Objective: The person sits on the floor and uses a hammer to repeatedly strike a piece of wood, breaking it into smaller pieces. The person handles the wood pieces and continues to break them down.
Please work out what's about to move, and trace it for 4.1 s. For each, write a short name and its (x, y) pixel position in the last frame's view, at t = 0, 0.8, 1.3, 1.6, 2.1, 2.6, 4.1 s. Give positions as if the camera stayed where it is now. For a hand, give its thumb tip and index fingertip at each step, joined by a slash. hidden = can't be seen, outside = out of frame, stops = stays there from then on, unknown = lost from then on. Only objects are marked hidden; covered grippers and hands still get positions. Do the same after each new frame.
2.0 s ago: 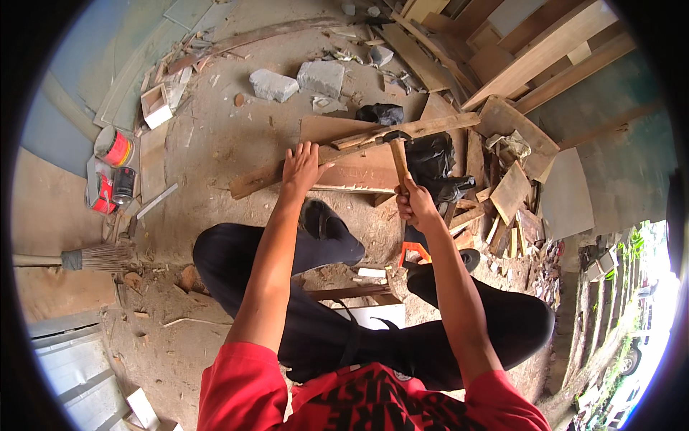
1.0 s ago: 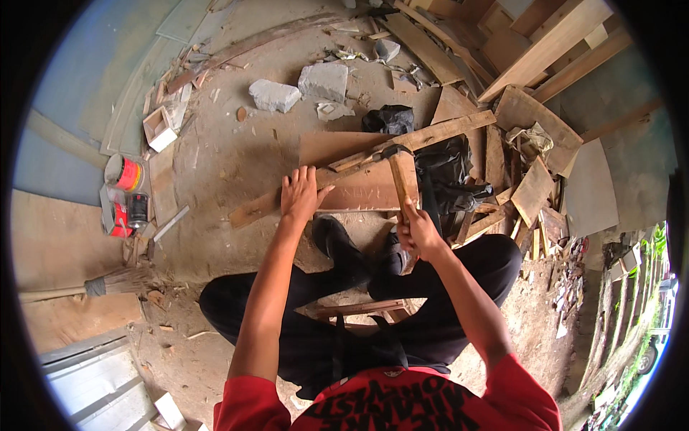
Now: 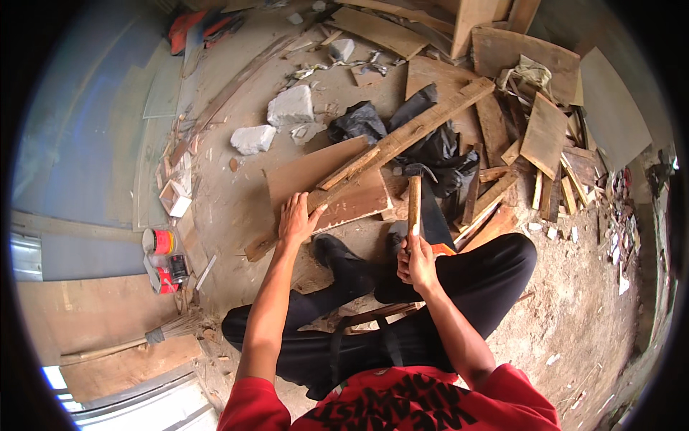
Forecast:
claw hammer with wooden handle: (415, 205) (426, 211) (416, 211) (438, 195) (458, 190) (451, 213) (436, 236)
long wooden plank: (375, 157) (391, 167) (379, 186) (374, 184) (390, 183) (396, 183) (407, 179)
short wooden strip: (348, 169) (372, 162) (383, 173) (382, 170) (400, 170) (403, 170) hidden
left hand: (323, 207)/(303, 192) (337, 205)/(320, 191) (350, 203)/(331, 184) (356, 203)/(334, 187) (371, 202)/(351, 187) (371, 202)/(352, 186) (375, 183)/(354, 191)
right hand: (415, 230)/(404, 247) (424, 238)/(425, 249) (412, 243)/(419, 248) (411, 240)/(418, 243) (448, 235)/(438, 247) (450, 246)/(439, 262) (437, 259)/(424, 268)

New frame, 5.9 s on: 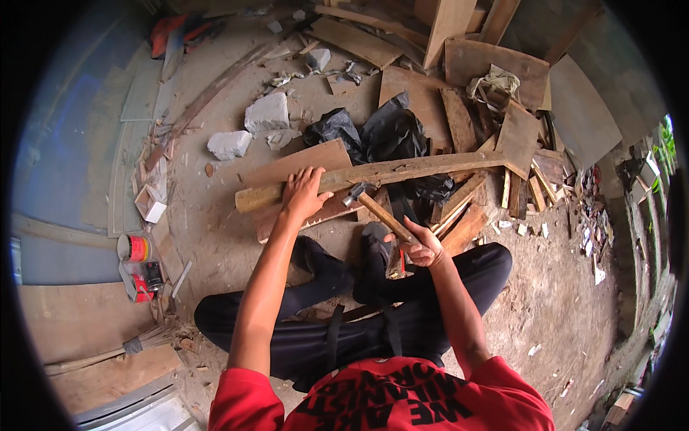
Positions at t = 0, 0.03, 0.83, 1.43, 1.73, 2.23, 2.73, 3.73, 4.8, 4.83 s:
claw hammer with wooden handle: (381, 213) (381, 214) (388, 208) (385, 210) (383, 213) (374, 209) (360, 206) (386, 222) (408, 212) (403, 212)
long wooden plank: (371, 173) (371, 174) (374, 171) (366, 175) (367, 175) (378, 162) (363, 152) (349, 162) (363, 158) (360, 157)
left hand: (330, 193)/(322, 169) (330, 193)/(322, 169) (322, 193)/(327, 168) (312, 202)/(297, 178) (313, 202)/(292, 185) (322, 214)/(299, 201) (324, 204)/(298, 203) (376, 200)/(374, 201) (324, 178)/(308, 161) (321, 181)/(304, 164)
right hand: (410, 217)/(387, 238) (410, 217)/(388, 238) (416, 218)/(408, 233) (411, 225)/(407, 239) (405, 230)/(405, 245) (376, 230)/(381, 244) (350, 234)/(353, 246) (386, 252)/(393, 254) (406, 232)/(400, 248) (404, 232)/(398, 248)

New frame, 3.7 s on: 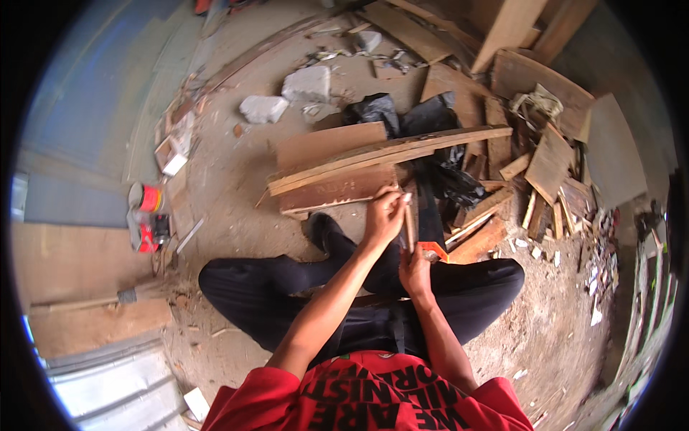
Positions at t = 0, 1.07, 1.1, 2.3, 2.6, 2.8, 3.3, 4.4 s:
claw hammer with wooden handle: (409, 221) (433, 215) (428, 214) (426, 214) (429, 214) (429, 215) (426, 215) (484, 220)
long wooden plank: (385, 154) (399, 152) (396, 151) (368, 165) (377, 169) (391, 172) (387, 177) (387, 182)
short wooden strip: hidden hidden hidden hidden (389, 158) (380, 163) (382, 165) (400, 174)
left hand: (406, 197)/(404, 198) (357, 165)/(344, 144) (353, 167)/(339, 147) (314, 179)/(309, 156) (319, 186)/(306, 166) (319, 197)/(306, 181) (320, 199)/(314, 178) (353, 186)/(326, 158)
right hand: (404, 250)/(410, 253) (427, 234)/(418, 249) (426, 234)/(416, 248) (417, 241)/(417, 245) (415, 240)/(418, 247) (416, 241)/(418, 250) (414, 243)/(417, 247) (445, 243)/(436, 238)

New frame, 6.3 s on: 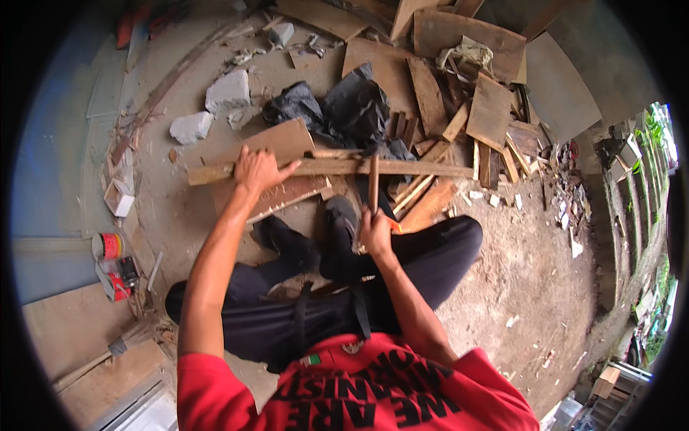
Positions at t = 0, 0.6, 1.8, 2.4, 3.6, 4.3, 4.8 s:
claw hammer with wooden handle: (374, 183) (380, 179) (370, 205) (407, 198) (419, 200) (388, 219) (380, 199)
long wooden plank: (332, 167) (336, 170) (335, 186) (341, 185) (339, 185) (334, 178) (333, 168)
short wooden strip: (337, 154) (343, 158) (345, 179) (353, 175) (347, 169) (336, 163) hidden
left hand: (299, 166)/(265, 160) (303, 171)/(272, 154) (303, 203)/(283, 176) (296, 201)/(281, 177) (293, 198)/(282, 177) (292, 194)/(279, 183) (308, 181)/(281, 160)
right hand: (366, 209)/(364, 219) (373, 208)/(372, 219) (374, 232)/(359, 248) (416, 207)/(400, 211) (409, 205)/(396, 210) (378, 247)/(383, 252) (370, 227)/(375, 232)

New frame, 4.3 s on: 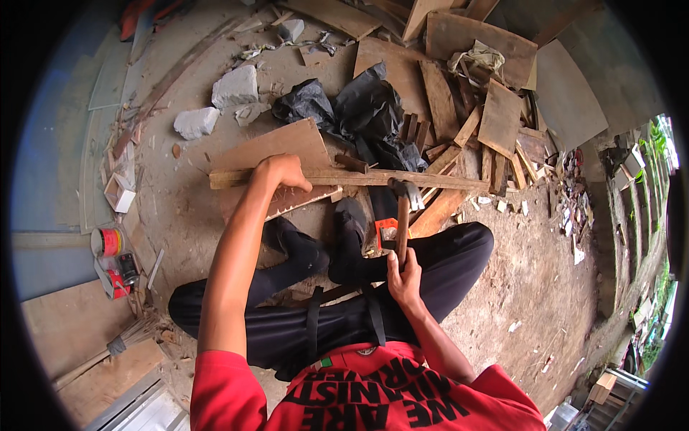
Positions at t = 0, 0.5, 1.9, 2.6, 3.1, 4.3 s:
claw hammer with wooden handle: (403, 223) (396, 202) (399, 199) (403, 205) (404, 206) (415, 202)
short wooden strip: (352, 163) hidden (356, 143) stops
left hand: (305, 192)/(291, 180) (323, 180)/(294, 156) (323, 186)/(301, 157) stops
right hand: (391, 251)/(396, 256) (384, 231)/(389, 235) (397, 223)/(383, 240) (400, 230)/(383, 242) (411, 224)/(398, 239) (415, 222)/(401, 235)

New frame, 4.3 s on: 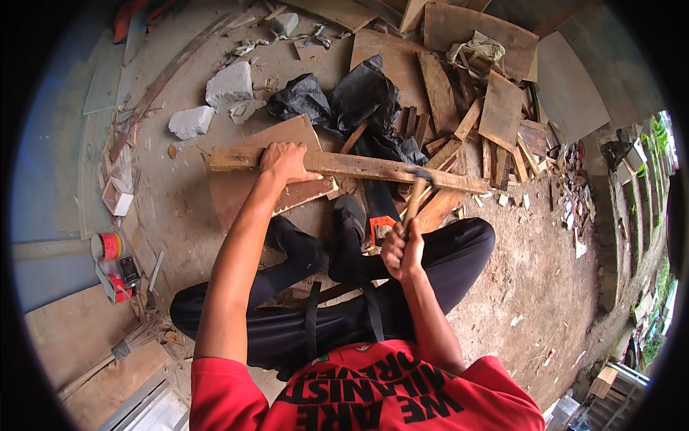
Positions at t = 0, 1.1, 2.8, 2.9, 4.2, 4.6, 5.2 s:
claw hammer with wooden handle: (415, 200) (412, 193) (399, 186) (401, 180) (421, 202) (424, 186) (405, 196)
right hand: (415, 220)/(400, 235) (416, 209)/(403, 227) (425, 185)/(423, 199) (416, 198)/(414, 212) (406, 225)/(399, 237) (413, 208)/(407, 222) (407, 220)/(403, 232)

